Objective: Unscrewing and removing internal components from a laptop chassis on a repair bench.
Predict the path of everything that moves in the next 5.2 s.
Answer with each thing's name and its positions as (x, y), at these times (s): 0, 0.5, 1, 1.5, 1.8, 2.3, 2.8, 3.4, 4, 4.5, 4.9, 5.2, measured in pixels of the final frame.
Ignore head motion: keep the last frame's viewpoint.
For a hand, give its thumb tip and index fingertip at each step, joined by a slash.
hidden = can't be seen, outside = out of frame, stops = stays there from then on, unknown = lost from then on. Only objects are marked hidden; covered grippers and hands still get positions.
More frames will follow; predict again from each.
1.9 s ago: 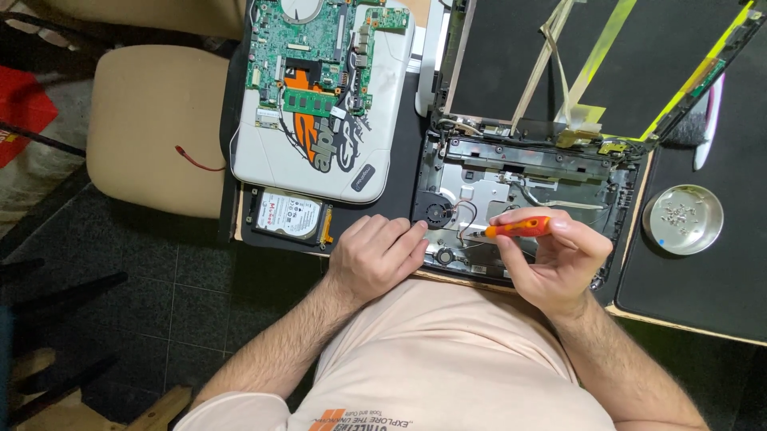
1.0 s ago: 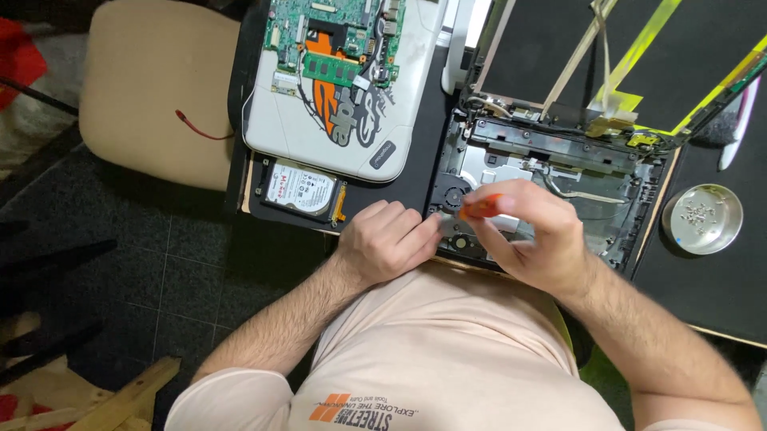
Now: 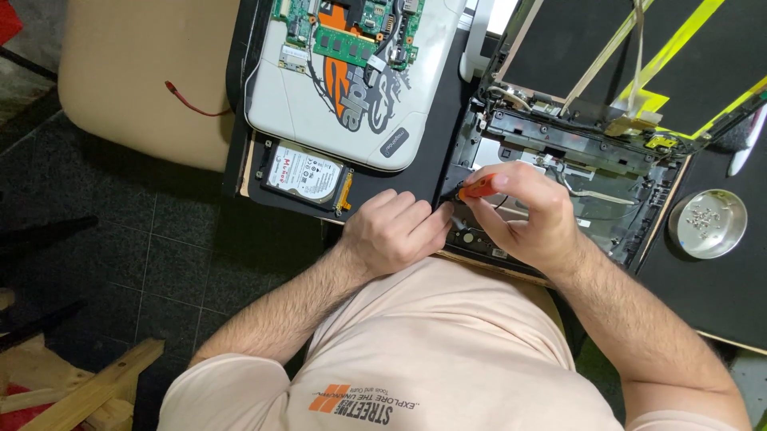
orange-handled screwdriver: (475, 189) (461, 200) (462, 203) (464, 206) (467, 201) (471, 202) (471, 204) (465, 201) (467, 209) (466, 202) (467, 206) (470, 209)
left hand: (450, 224)/(451, 205) (454, 228)/(440, 220) (456, 229)/(430, 230) (459, 227)/(441, 215) (460, 227)/(442, 216) (458, 215)/(435, 222) (458, 221)/(441, 214) stops
right hand: (467, 193)/(494, 174) (462, 202)/(468, 193) (451, 205)/(460, 203) (460, 209)/(464, 209) (459, 208)/(467, 202) (460, 205)/(475, 205) (456, 213)/(470, 209) (465, 204)/(470, 199) (464, 208)/(471, 211) (464, 200)/(469, 194) (461, 210)/(462, 209) (462, 211)/(466, 210)

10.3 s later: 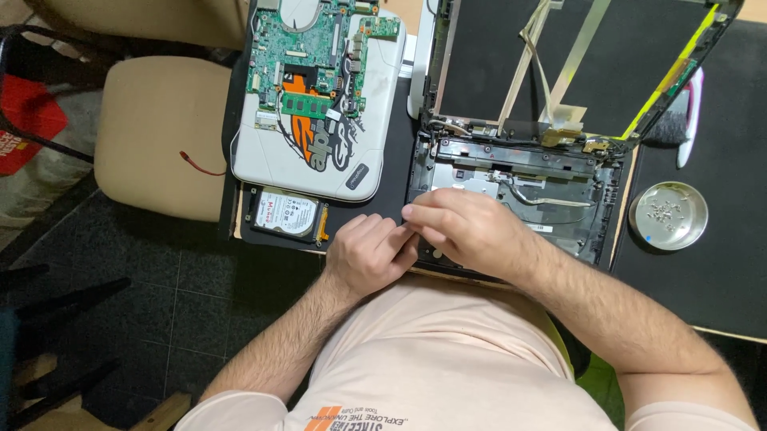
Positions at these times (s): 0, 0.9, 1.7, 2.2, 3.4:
orange-handled screwdriver: hidden (637, 255) (711, 243) (720, 213) hidden
left hand: (417, 233)/(410, 230) (416, 231)/(415, 226) (437, 267)/(412, 208) (434, 268)/(414, 211) (253, 75)/(256, 74)
right hand: (420, 223)/(405, 211) (622, 251)/(688, 239) (690, 248)/(738, 235) (710, 224)/(707, 267) (321, 113)/(322, 53)

